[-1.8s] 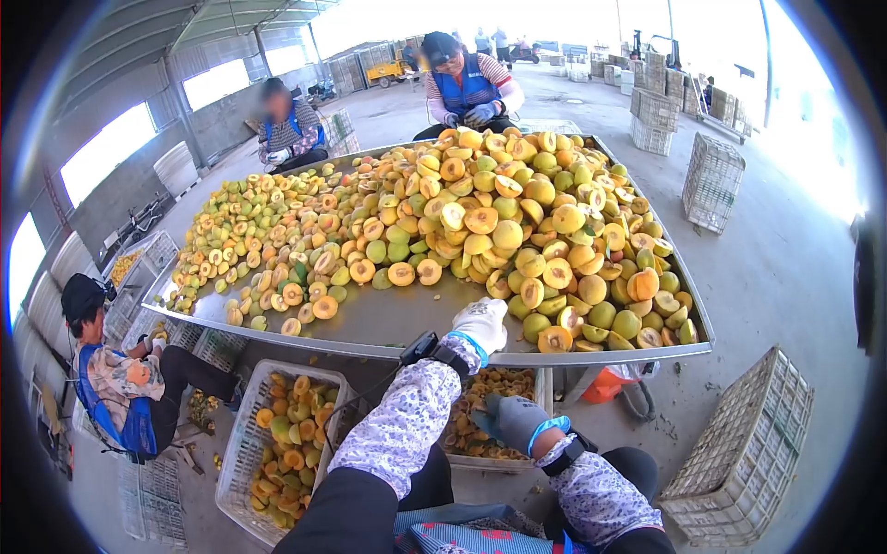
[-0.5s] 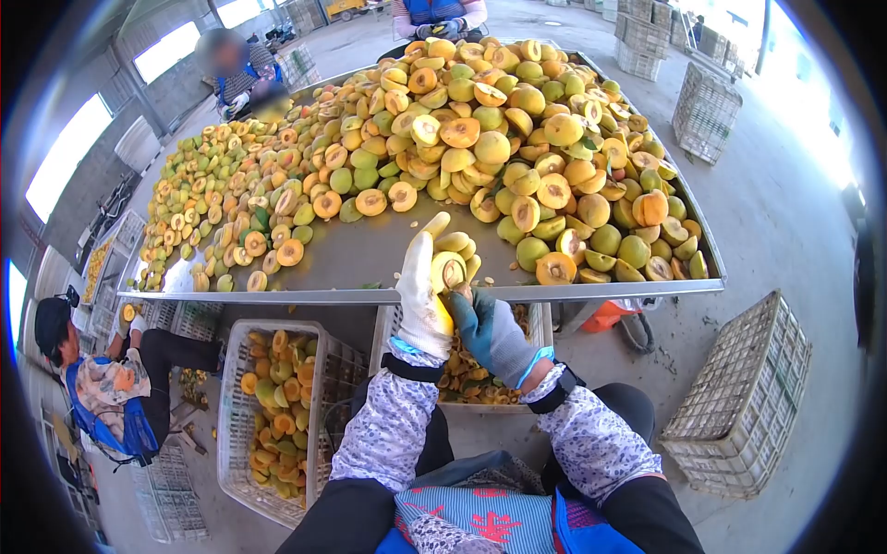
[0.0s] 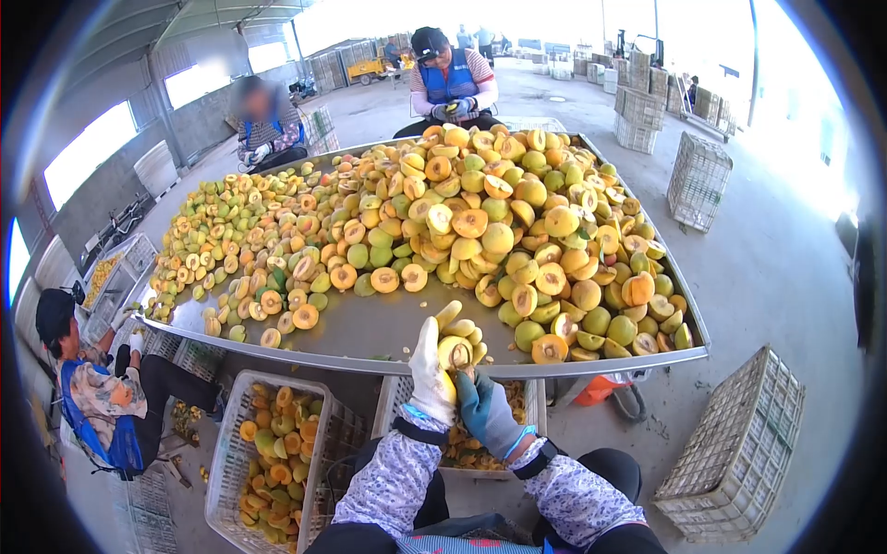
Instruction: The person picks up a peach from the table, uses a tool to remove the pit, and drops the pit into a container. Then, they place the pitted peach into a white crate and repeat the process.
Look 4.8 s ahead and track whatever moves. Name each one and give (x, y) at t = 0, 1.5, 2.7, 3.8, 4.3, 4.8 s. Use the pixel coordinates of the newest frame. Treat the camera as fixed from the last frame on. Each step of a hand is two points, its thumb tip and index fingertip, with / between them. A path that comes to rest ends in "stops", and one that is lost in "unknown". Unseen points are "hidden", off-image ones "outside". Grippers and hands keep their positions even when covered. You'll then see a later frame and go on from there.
metal pitting tool: (464, 364) (460, 362) (453, 378) (460, 404) (455, 405) (473, 345)
yellow peach half: (385, 280) (385, 280) (385, 280) (385, 280) (413, 304) (454, 339)
left hand: (426, 320)/(453, 308) (428, 318)/(459, 311) (434, 323)/(462, 320) (291, 353)/(280, 346) (400, 289)/(393, 269) (451, 307)/(464, 314)
right hand: (458, 375)/(452, 378) (457, 378)/(460, 377) (453, 381)/(451, 417) (458, 412)/(469, 410) (455, 414)/(464, 413) (469, 367)/(467, 370)

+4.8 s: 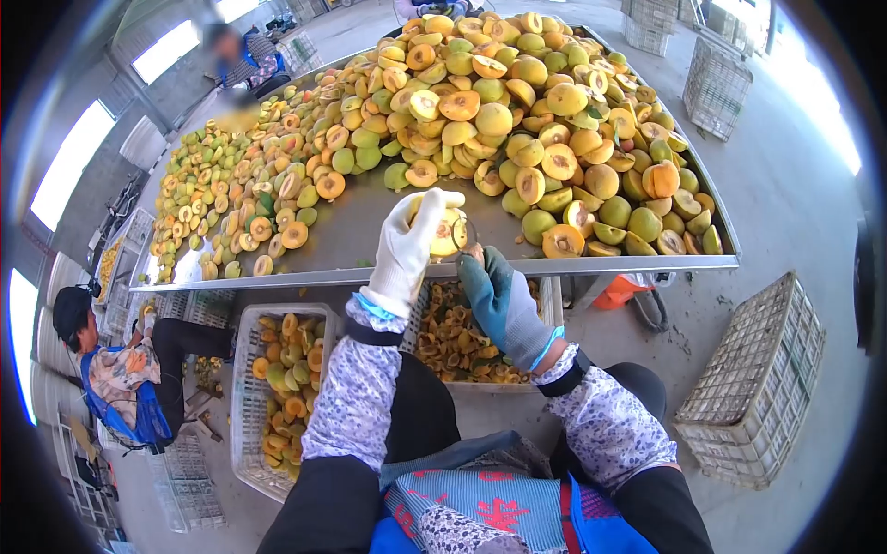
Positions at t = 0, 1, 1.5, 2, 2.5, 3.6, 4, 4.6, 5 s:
metal pitting tool: (468, 238) (457, 267) (460, 274) (462, 289) (484, 305) (461, 260) (471, 240) (455, 253) (461, 267)
yellow peach half: (443, 231) (445, 254) (454, 259) (458, 274) (306, 288) hidden hidden hidden hidden
yellow-green peach half: (398, 176) (398, 176) (398, 176) (398, 176) (398, 176) (398, 195) (450, 232) (449, 240) (454, 255)
left hand: (435, 193)/(455, 201) (416, 216)/(450, 217) (430, 218)/(460, 230) (458, 228)/(477, 260) (275, 257)/(299, 255) (376, 175)/(399, 166) (408, 214)/(441, 194) (409, 211)/(450, 204) (423, 218)/(460, 220)
right hand: (465, 264)/(465, 268) (456, 282)/(464, 278) (453, 285)/(450, 314) (464, 292)/(467, 340) (480, 317)/(500, 320) (460, 282)/(463, 286) (467, 260)/(465, 267) (453, 272)/(453, 273) (458, 288)/(464, 284)

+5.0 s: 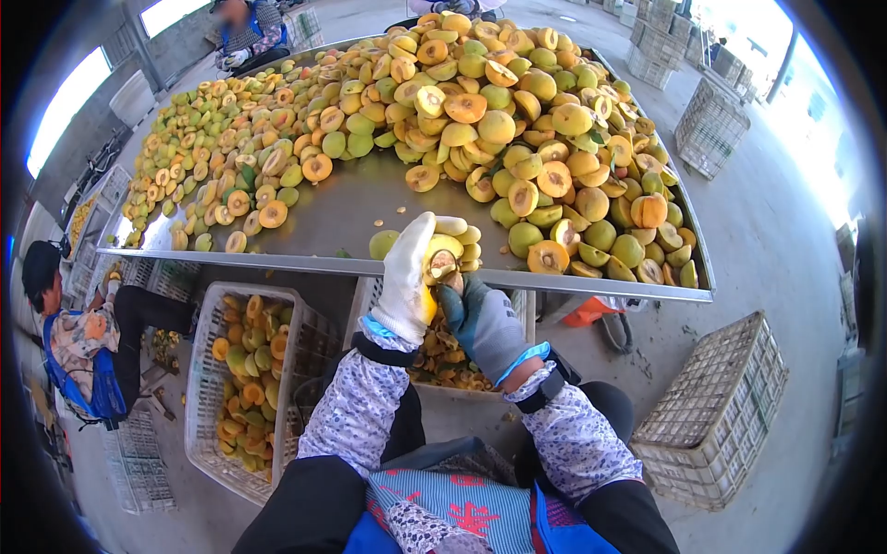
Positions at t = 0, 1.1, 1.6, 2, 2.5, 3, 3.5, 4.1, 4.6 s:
metal pitting tool: (448, 271) (451, 262) (445, 280) (442, 294) (449, 294) (449, 288) (435, 308) (431, 320) (449, 308)
yellow-green peach half: (442, 258) (444, 252) (434, 270) (434, 276) (443, 275) (449, 267) (435, 289) (346, 254) hidden
left hand: (420, 217)/(456, 224) (411, 216)/(450, 209) (404, 220)/(455, 236) (426, 223)/(462, 249) (435, 223)/(466, 251) (435, 219)/(467, 242) (439, 235)/(473, 273) (318, 208)/(352, 198) (372, 224)/(346, 209)
right hand: (444, 292)/(448, 288) (446, 284)/(438, 294) (441, 298)/(444, 297) (434, 306)/(433, 314) (440, 295)/(436, 326) (448, 288)/(438, 338) (446, 311)/(454, 365) (425, 336)/(435, 337) (441, 316)/(452, 320)

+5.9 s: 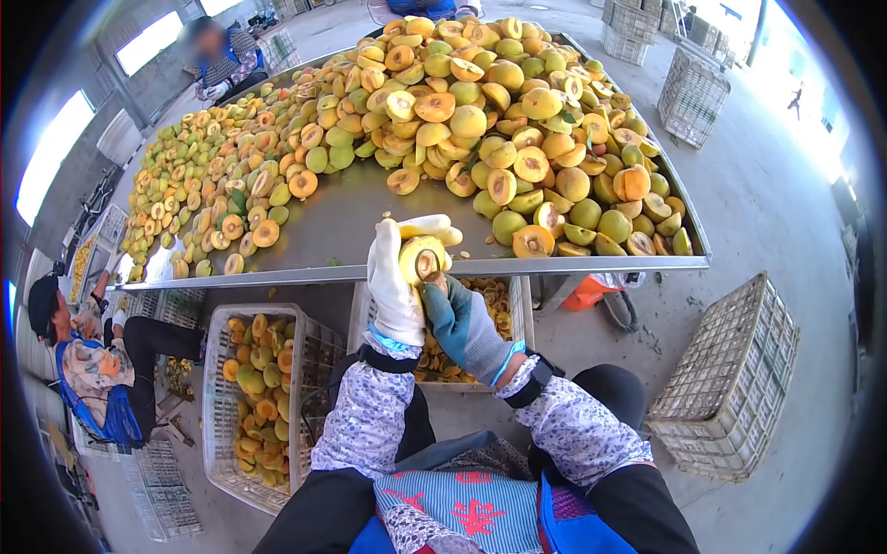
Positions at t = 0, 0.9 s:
left hand: (382, 223)/(435, 222) (398, 223)/(449, 236)
right hand: (424, 290)/(412, 290) (432, 299)/(430, 295)

